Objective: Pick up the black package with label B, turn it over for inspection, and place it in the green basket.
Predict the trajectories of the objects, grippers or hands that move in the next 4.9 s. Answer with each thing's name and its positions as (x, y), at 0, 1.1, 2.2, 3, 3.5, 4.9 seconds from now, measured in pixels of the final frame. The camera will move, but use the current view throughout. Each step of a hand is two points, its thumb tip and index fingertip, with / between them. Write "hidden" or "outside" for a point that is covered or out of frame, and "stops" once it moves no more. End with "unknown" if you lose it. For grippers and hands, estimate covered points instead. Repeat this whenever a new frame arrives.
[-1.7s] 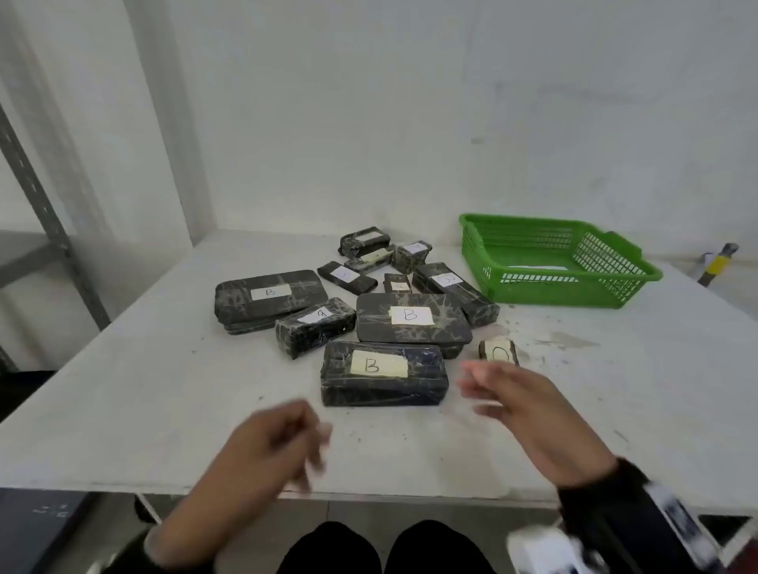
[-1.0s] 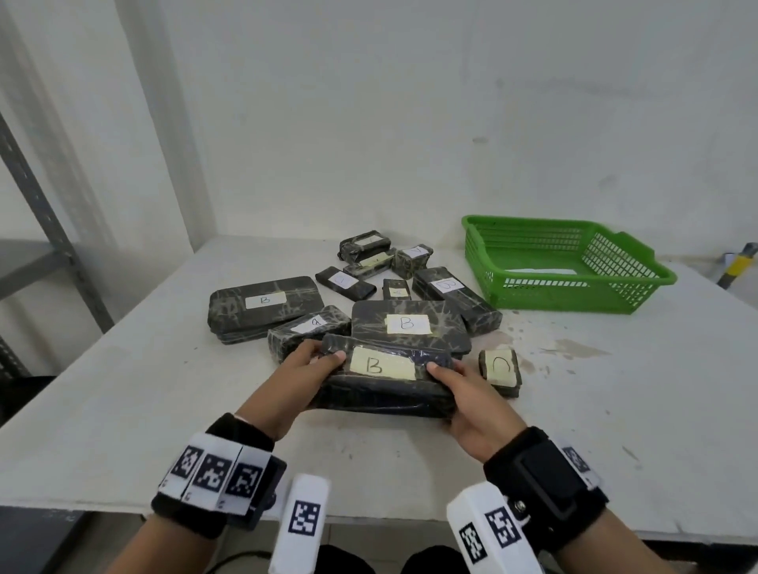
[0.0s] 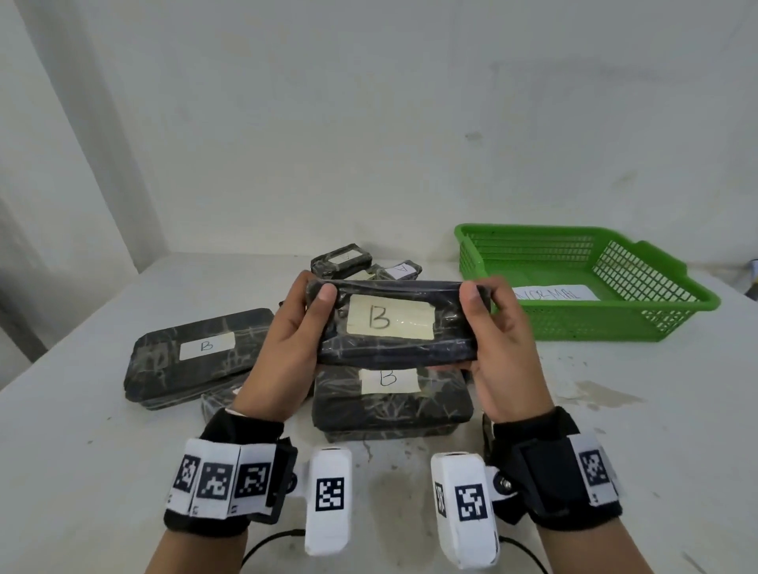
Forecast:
black wrapped package with yellow B label: (397, 323) (400, 343) (385, 324) (383, 315) (381, 318) (392, 335)
left hand: (336, 279)/(345, 293) (359, 317)/(352, 315) (354, 339)/(337, 292) (340, 335)/(331, 284) (353, 347)/(331, 286) (334, 299)/(332, 316)
right hand: (467, 291)/(460, 300) (445, 311)/(475, 336) (438, 337)/(444, 281) (454, 322)/(458, 270) (427, 335)/(450, 272) (450, 307)/(454, 301)

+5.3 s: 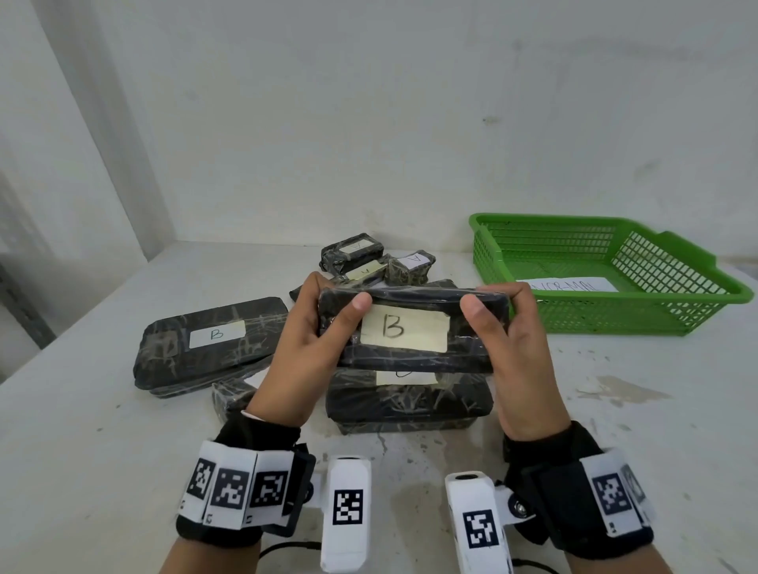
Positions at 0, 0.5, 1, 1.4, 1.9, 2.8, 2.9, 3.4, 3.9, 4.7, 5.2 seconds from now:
black wrapped package with yellow B label: (413, 330) (416, 333) (412, 301) (408, 301) (403, 312) (409, 313) (409, 317) (417, 316) (408, 317) stops
left hand: (371, 294)/(345, 315) (371, 310)/(353, 309) (349, 284)/(353, 283) (338, 272)/(328, 260) (344, 274)/(328, 270) (377, 297)/(350, 274) (372, 293)/(358, 285) (371, 294)/(350, 268) (349, 282)/(354, 297) (383, 310)/(358, 310) (393, 318)/(360, 306)
right hand: (464, 302)/(472, 300) (466, 310)/(480, 301) (448, 324)/(499, 245) (485, 301)/(467, 283) (493, 295)/(457, 298) (451, 319)/(464, 291) (443, 332)/(464, 296) (486, 297)/(467, 294) (482, 295)/(459, 298) (443, 314)/(452, 300) (433, 333)/(452, 302)

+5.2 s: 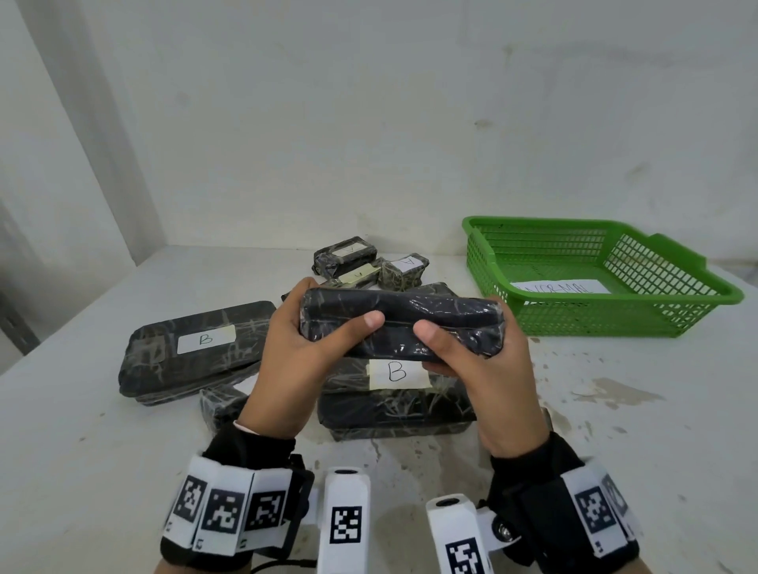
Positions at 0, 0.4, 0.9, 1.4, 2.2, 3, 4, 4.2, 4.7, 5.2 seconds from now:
black wrapped package with yellow B label: (400, 324) (399, 320) (402, 315) (388, 304) (394, 300) (398, 304) (400, 334) (402, 337) (406, 336) (396, 320)
left hand: (386, 321)/(351, 309) (366, 313)/(355, 300) (344, 296)/(353, 290) (344, 289)/(332, 262) (339, 299)/(340, 272) (327, 304)/(312, 272) (349, 284)/(339, 312) (358, 303)/(348, 300) (366, 307)/(349, 303) (351, 312)/(341, 284)
right hand: (427, 336)/(446, 304) (443, 324)/(455, 299) (484, 300)/(458, 291) (484, 297)/(449, 298) (451, 317)/(451, 317) (461, 308)/(480, 268) (460, 301)/(471, 330) (459, 301)/(470, 330) (443, 310)/(472, 323) (439, 320)/(476, 297)

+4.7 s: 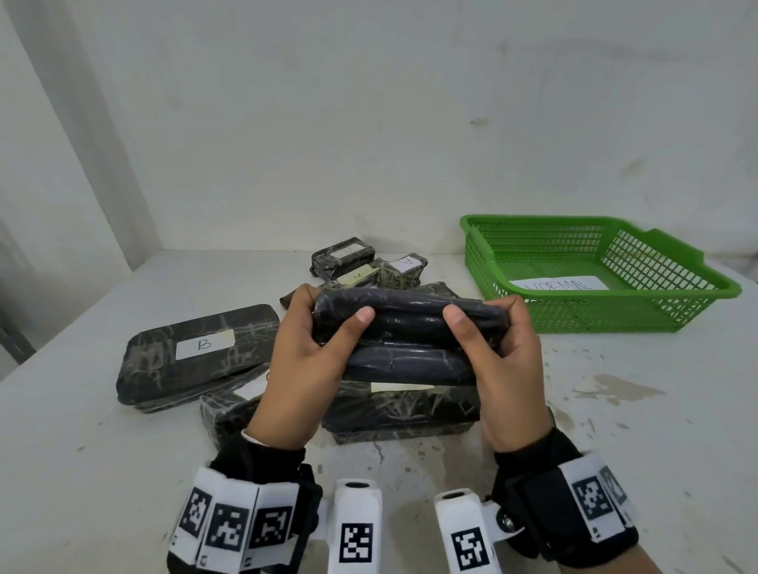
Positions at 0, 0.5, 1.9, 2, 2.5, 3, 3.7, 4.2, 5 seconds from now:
black wrapped package with yellow B label: (407, 337) (397, 322) (407, 299) (407, 298) (403, 298) (403, 297) (399, 309) (406, 321) (403, 329)
left hand: (367, 309)/(350, 305) (351, 315)/(341, 286) (372, 321)/(360, 289) (372, 320)/(361, 288) (385, 317)/(356, 282) (353, 314)/(347, 277) (337, 286)/(351, 289) (358, 282)/(357, 287) (381, 310)/(360, 297)
right hand: (445, 311)/(474, 323) (440, 321)/(477, 297) (436, 320)/(496, 254) (428, 326)/(492, 257) (442, 310)/(492, 256) (476, 303)/(498, 257) (464, 306)/(462, 276) (485, 294)/(459, 309) (431, 320)/(450, 297)

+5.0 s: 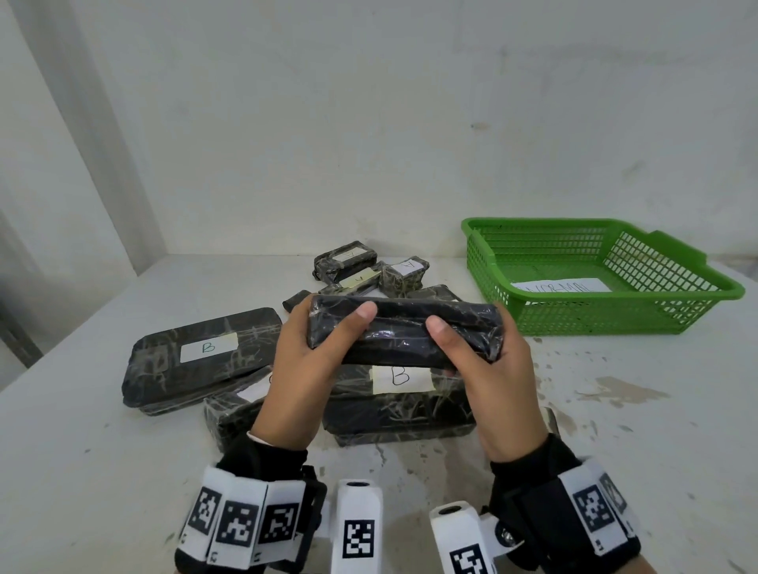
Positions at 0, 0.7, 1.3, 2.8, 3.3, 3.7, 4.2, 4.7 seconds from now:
black wrapped package with yellow B label: (404, 331) (406, 337) (406, 330) (421, 318) (422, 321) (413, 324) (413, 328) (416, 330)
left hand: (382, 312)/(362, 299) (374, 313)/(361, 299) (349, 286)/(338, 279) (375, 314)/(346, 273) (400, 332)/(385, 261) (392, 327)/(398, 288) (393, 319)/(398, 293) (409, 348)/(405, 302)
right hand: (432, 321)/(451, 299) (441, 315)/(445, 306) (490, 295)/(471, 291) (490, 315)/(445, 265) (441, 333)/(433, 297) (463, 304)/(425, 288) (465, 308)/(429, 307) (446, 313)/(433, 306)

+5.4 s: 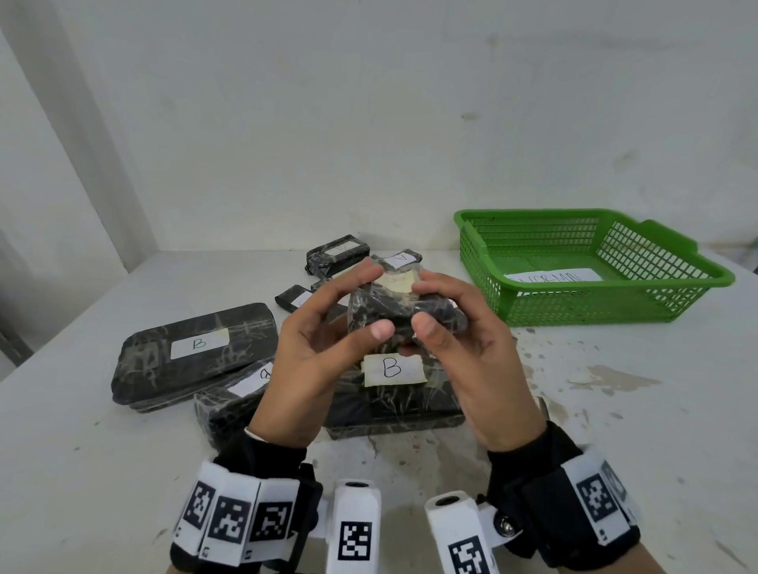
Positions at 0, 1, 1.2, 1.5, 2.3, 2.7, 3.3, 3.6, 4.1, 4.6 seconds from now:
black wrapped package with yellow B label: (403, 308) (382, 285) (390, 284) (404, 285) (402, 305) (410, 322) (409, 328) (414, 324) (412, 321) (409, 315)
left hand: (389, 330)/(378, 273) (369, 332)/(343, 265) (374, 342)/(345, 263) (385, 317)/(369, 273) (368, 312)/(376, 270) (392, 321)/(387, 287) (381, 322)/(391, 310) (392, 327)/(391, 303) (383, 326)/(379, 289) (381, 330)/(380, 277)
right hand: (422, 313)/(419, 289) (419, 320)/(440, 257) (416, 330)/(447, 264) (412, 336)/(431, 274) (442, 336)/(425, 279) (448, 301)/(417, 290) (443, 295)/(414, 307) (434, 308)/(418, 303) (419, 316)/(418, 303) (414, 329)/(421, 291)

